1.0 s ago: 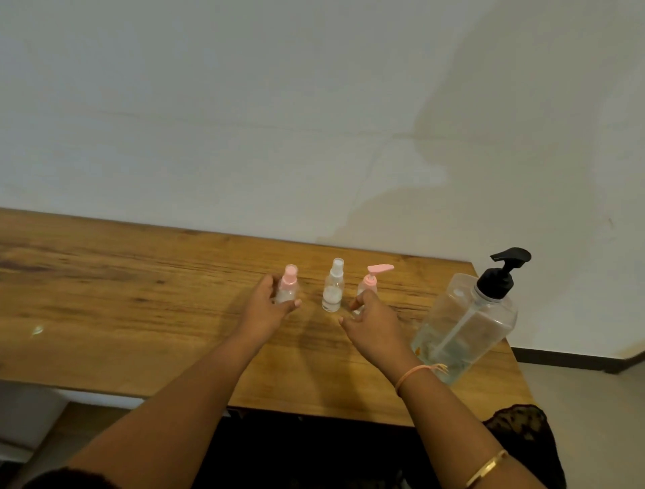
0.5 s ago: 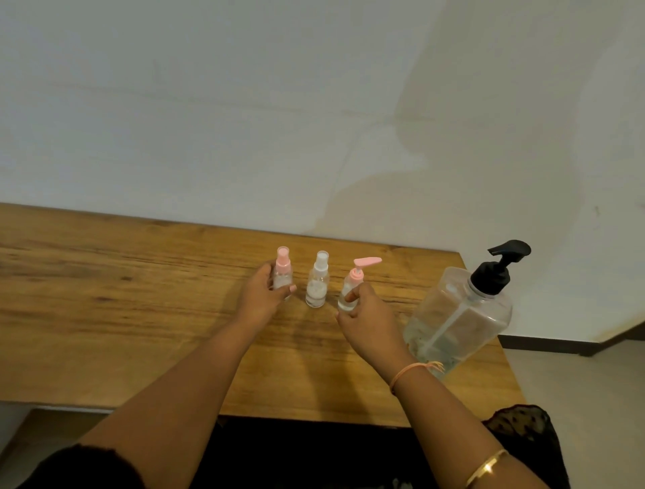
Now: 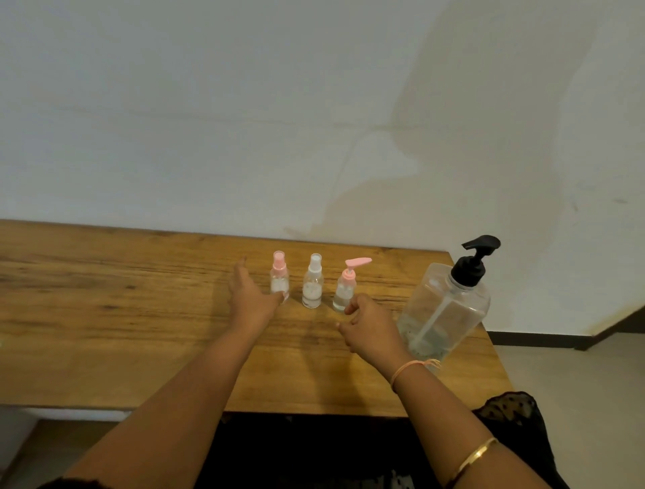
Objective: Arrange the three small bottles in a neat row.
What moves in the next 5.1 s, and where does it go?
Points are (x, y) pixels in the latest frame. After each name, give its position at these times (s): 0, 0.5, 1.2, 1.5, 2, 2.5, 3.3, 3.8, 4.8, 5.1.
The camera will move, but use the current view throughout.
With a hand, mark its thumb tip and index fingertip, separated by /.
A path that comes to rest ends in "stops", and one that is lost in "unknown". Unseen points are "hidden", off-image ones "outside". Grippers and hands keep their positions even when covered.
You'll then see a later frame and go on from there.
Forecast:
small clear bottle with pink spray cap: (279, 277) (279, 277) (279, 277) (279, 277) (279, 277) (279, 277) (279, 277) (279, 277) (279, 277) (286, 262)
small clear bottle with white spray cap: (312, 282) (312, 282) (312, 282) (312, 282) (312, 282) (312, 282) (313, 282) (323, 262) (323, 255) (323, 255)
small clear bottle with pink pump: (345, 286) (345, 286) (345, 286) (345, 286) (345, 286) (345, 286) (345, 284) (343, 268) (342, 258) (342, 258)
large clear dispenser bottle with black pump: (443, 311) (443, 311) (438, 302) (432, 298) stops
left hand: (284, 294)/(243, 257) (363, 336)/(346, 312) (424, 336)/(398, 288) (415, 337)/(392, 286) (336, 324)/(315, 300) (294, 298)/(257, 270) (322, 301)/(314, 290) (328, 274)/(326, 268) (289, 297)/(251, 285) (294, 269)/(285, 264)
right hand: (334, 321)/(343, 311) (389, 346)/(393, 348) (423, 333)/(437, 313) (419, 335)/(426, 322) (350, 361)/(356, 349) (333, 301)/(349, 277) (334, 291)/(340, 280) (336, 275)/(341, 258) (333, 293)/(349, 270) (339, 274)/(358, 249)

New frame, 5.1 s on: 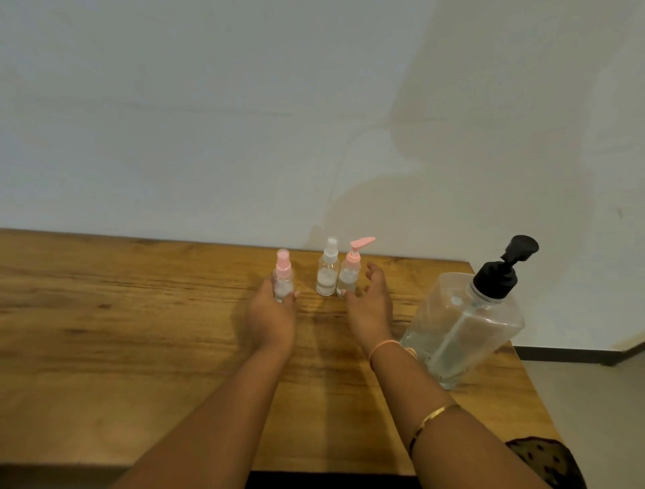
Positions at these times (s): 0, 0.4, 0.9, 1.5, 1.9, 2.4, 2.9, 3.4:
small clear bottle with pink spray cap: (283, 277) (300, 263) (305, 263) (304, 253) stops
small clear bottle with white spray cap: (328, 268) (328, 268) (328, 268) (324, 254) stops
small clear bottle with pink pump: (349, 272) (350, 271) (345, 265) (342, 255) stops
large clear dispenser bottle with black pump: (463, 325) (463, 325) (463, 325) (463, 325) (463, 325) (463, 325) (460, 326) (408, 284)
left hand: (293, 286)/(283, 279) (318, 278)/(292, 251) (321, 277)/(303, 254) (318, 263)/(302, 249) (319, 286)/(282, 259) (387, 353)/(366, 318) (445, 358)/(413, 295) (392, 317)/(366, 266)
right hand: (346, 290)/(368, 260) (349, 287)/(357, 264) (333, 282)/(344, 255) (332, 266)/(344, 247) (338, 287)/(361, 269) (398, 379)/(395, 373) (440, 356)/(472, 329) (396, 310)/(425, 286)

